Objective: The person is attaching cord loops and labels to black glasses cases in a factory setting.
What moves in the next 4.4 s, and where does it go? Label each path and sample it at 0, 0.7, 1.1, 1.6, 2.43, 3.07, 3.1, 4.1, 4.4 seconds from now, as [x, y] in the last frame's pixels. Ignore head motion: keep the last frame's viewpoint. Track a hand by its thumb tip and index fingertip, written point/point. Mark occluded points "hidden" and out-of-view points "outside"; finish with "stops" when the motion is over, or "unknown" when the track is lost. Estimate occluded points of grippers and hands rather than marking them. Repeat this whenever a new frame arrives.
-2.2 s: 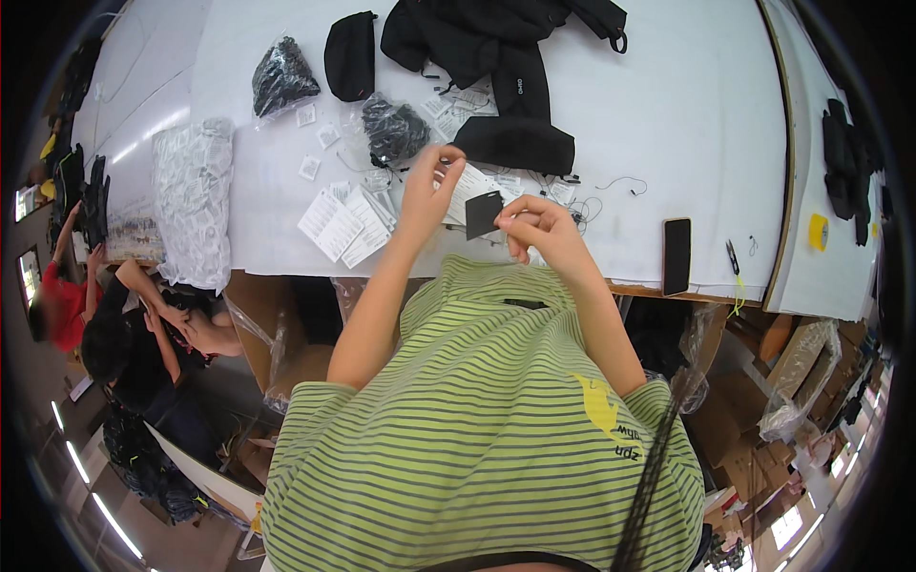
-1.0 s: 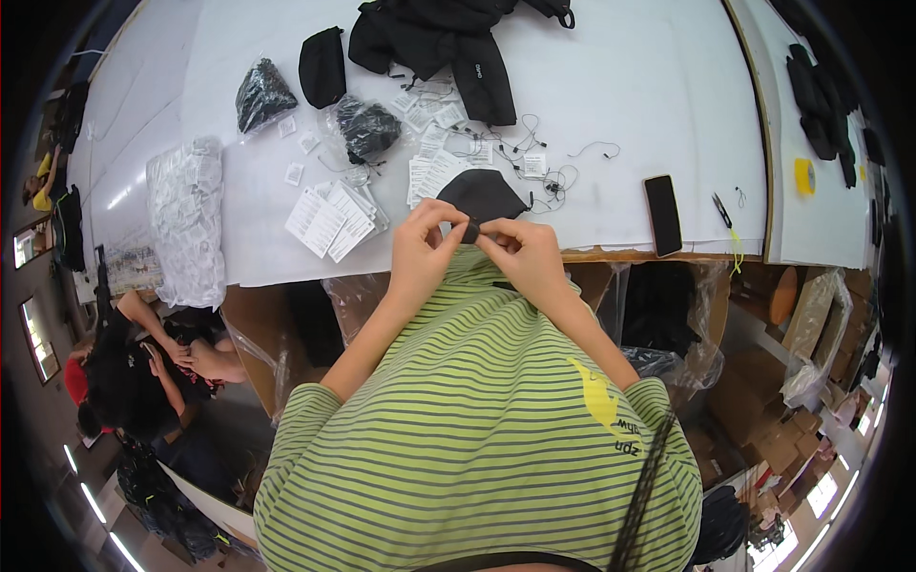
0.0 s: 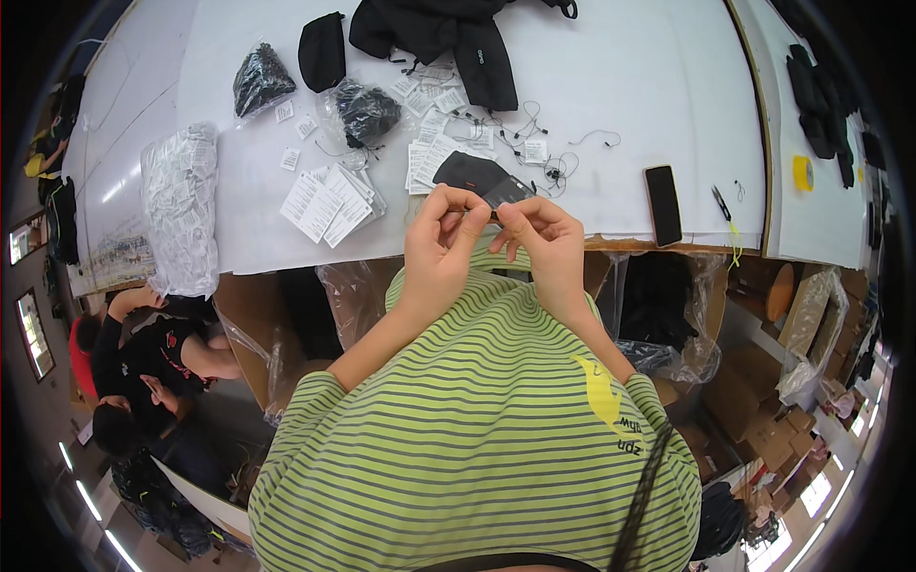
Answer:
black zippered glasses case: [472, 174] [489, 199] [471, 250] [457, 290] [460, 265] [453, 243] [465, 249] [521, 244] [510, 227]
black and white hang tag: [508, 193] [515, 257] [592, 302] hidden hidden [647, 247] [661, 233] hidden hidden
thin black cord loop: [494, 212] [505, 233] [590, 248] [610, 245] [583, 234] [567, 228] [582, 232] hidden hidden
left hand: [481, 210]/[479, 211] [494, 229]/[502, 233] [499, 227]/[529, 228] [423, 287]/[431, 261] [397, 258]/[411, 231] [403, 252]/[415, 219] [412, 256]/[424, 225] [505, 243]/[506, 235] [454, 103]/[444, 93]
right hand: [502, 212]/[498, 217] [510, 226]/[512, 234] [641, 229]/[616, 245] [663, 215]/[640, 239] [530, 250]/[499, 257] [649, 269]/[652, 265] [671, 253]/[668, 251] [544, 259]/[555, 257] [547, 261]/[552, 248]

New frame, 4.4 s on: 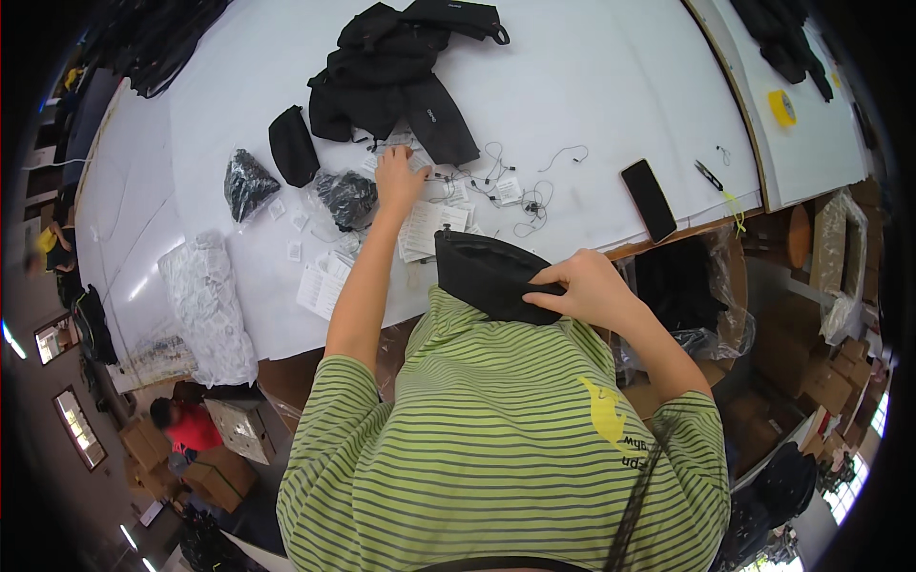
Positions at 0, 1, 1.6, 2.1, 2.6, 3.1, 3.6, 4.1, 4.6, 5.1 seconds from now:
black zippered glasses case: [494, 276] [439, 204] [481, 221] [447, 207] [491, 234] [489, 284] [563, 73] stops
black and white hang tag: hidden hidden hidden hidden hidden [446, 231] [439, 228] [435, 227] [436, 246] [450, 273]
thin black cord loop: hidden hidden hidden hidden hidden hidden hidden [518, 170] [459, 217] [461, 239]
left hand: [424, 163]/[413, 155] [435, 228]/[433, 198] [492, 248]/[480, 213] [449, 211]/[458, 199] [441, 229]/[453, 212] [436, 273]/[436, 266] [431, 227]/[400, 215] [429, 218]/[413, 219] [449, 234]/[443, 232] [448, 237]/[457, 240]
right hand: [534, 301]/[538, 285] [491, 257]/[497, 237] [545, 199]/[537, 195] [516, 267]/[518, 261] [526, 266]/[520, 237] [545, 273]/[542, 256] [569, 143]/[566, 125] [518, 180]/[523, 179] [462, 226]/[466, 221] [468, 245]/[475, 242]

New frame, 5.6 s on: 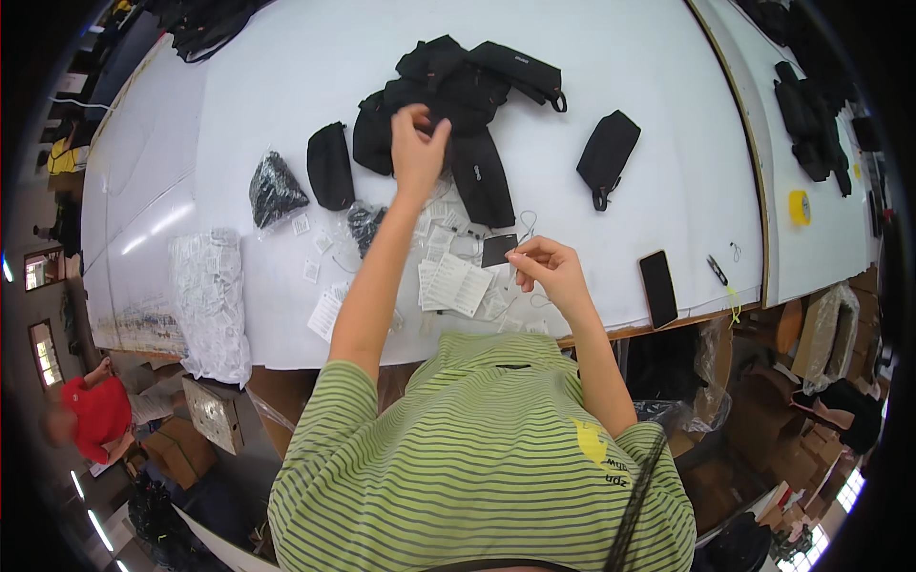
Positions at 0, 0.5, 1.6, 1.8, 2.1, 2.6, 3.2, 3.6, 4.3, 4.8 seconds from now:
black zippered glasses case: [426, 117] [474, 169] [488, 313] [478, 303] [472, 301] [468, 303] [481, 306] [477, 310] [447, 292] [492, 332]
black and white hang tag: [499, 250] [516, 220] [500, 344] [482, 341] [476, 354] [492, 365] [505, 377] [476, 340] [449, 320] [477, 384]
thin black cord loop: [511, 259] [506, 232] [506, 310] [493, 316] [486, 319] [482, 324] [489, 349] hidden hidden hidden
left hand: [450, 129]/[430, 116] [476, 205]/[480, 192] [492, 331]/[489, 324] [481, 329]/[479, 319] [476, 333]/[475, 327] [472, 329]/[468, 327] [486, 353]/[480, 348] [491, 314]/[509, 316] [458, 308]/[473, 297] [467, 361]/[467, 347]
right hand: [512, 258]/[511, 260] [512, 235]/[514, 237] [512, 315]/[514, 299] [492, 336]/[492, 324] [471, 337]/[479, 331] [489, 326]/[486, 325] [494, 354]/[495, 352] [642, 278]/[672, 259] [568, 292]/[579, 276] [506, 314]/[505, 303]

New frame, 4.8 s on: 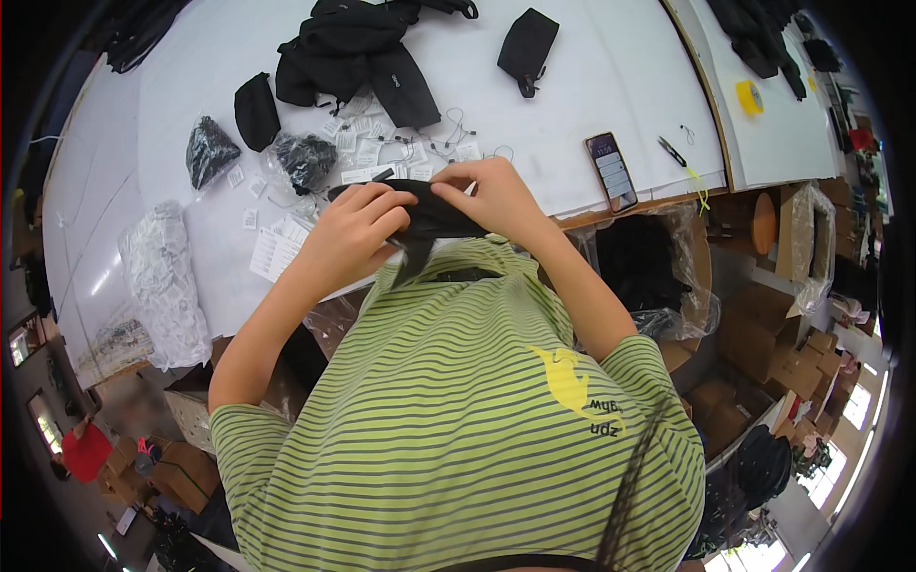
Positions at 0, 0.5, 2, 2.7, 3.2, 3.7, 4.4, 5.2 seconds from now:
black zippered glasses case: [425, 210] [426, 197] [429, 259] [445, 256] [453, 249] [482, 244] [457, 195] [396, 153]
black and white hang tag: [414, 262] hidden [572, 142] [569, 120] [517, 125] hidden hidden hidden
left hand: [403, 247]/[397, 225] [401, 223]/[421, 201] [410, 274]/[408, 262] [439, 274]/[429, 246] [446, 263]/[438, 239] [472, 228]/[472, 218] [366, 144]/[361, 141] [374, 171]/[351, 143]
right hand: [438, 190]/[436, 182] [456, 181]/[452, 173] [577, 154]/[567, 153] [574, 123]/[565, 144] [522, 131]/[523, 148] [489, 239]/[498, 224] [491, 214]/[500, 196] [441, 192]/[453, 180]

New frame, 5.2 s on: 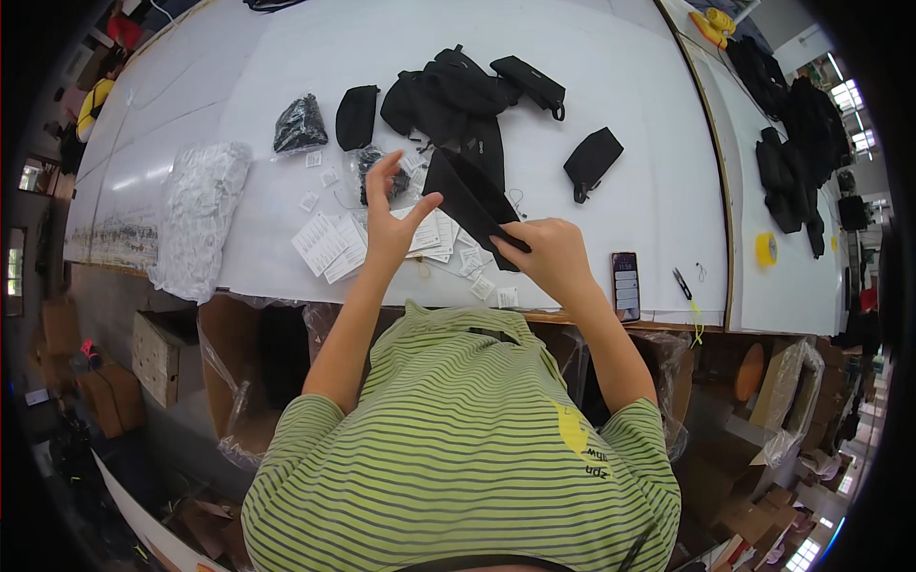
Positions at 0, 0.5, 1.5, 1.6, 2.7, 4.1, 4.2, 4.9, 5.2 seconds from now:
black zippered glasses case: [474, 200] [459, 211] [468, 222] [473, 226] [436, 208] [442, 225] [455, 245] [436, 215] [468, 226]
left hand: [451, 207]/[442, 177] [452, 201]/[456, 197] [474, 199]/[478, 206] [475, 203]/[479, 210] [448, 226]/[447, 214] [438, 216]/[447, 218] [453, 231]/[460, 231] [423, 201]/[431, 200] [441, 216]/[453, 218]
right hand: [495, 245]/[508, 240] [519, 236]/[518, 240] [520, 185]/[521, 173] [525, 184]/[526, 172] [478, 247]/[477, 239] [483, 254]/[483, 246] [496, 225]/[496, 220] [486, 267]/[478, 243] [499, 267]/[488, 235]

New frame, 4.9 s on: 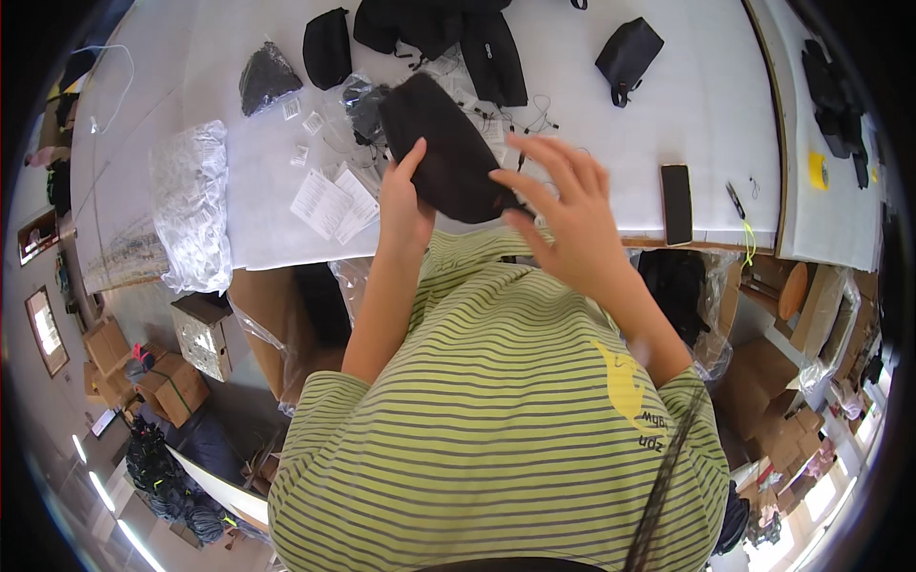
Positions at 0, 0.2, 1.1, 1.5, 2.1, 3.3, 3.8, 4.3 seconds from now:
black zippered glasses case: [445, 150] [488, 162] [638, 60] stops
black and white hang tag: hidden [320, 201] [320, 201] [320, 201] [310, 209] [447, 173] [456, 176] [481, 166]
thin black cord loop: hidden hidden hidden [474, 115] [486, 109] [462, 146] [470, 146] [478, 150]
left hand: [426, 138]/[436, 133] [451, 157]/[467, 153] [442, 157]/[431, 140] [346, 162]/[326, 149] [322, 207]/[299, 216] [454, 169]/[446, 156] [461, 176]/[458, 158] [467, 154]/[470, 154]
right hand: [516, 221]/[501, 196] [532, 214]/[514, 179] [596, 93]/[602, 77] [479, 123]/[486, 118] [497, 106]/[501, 107] [470, 155]/[475, 145] [475, 162]/[482, 153] [486, 157]/[491, 148]

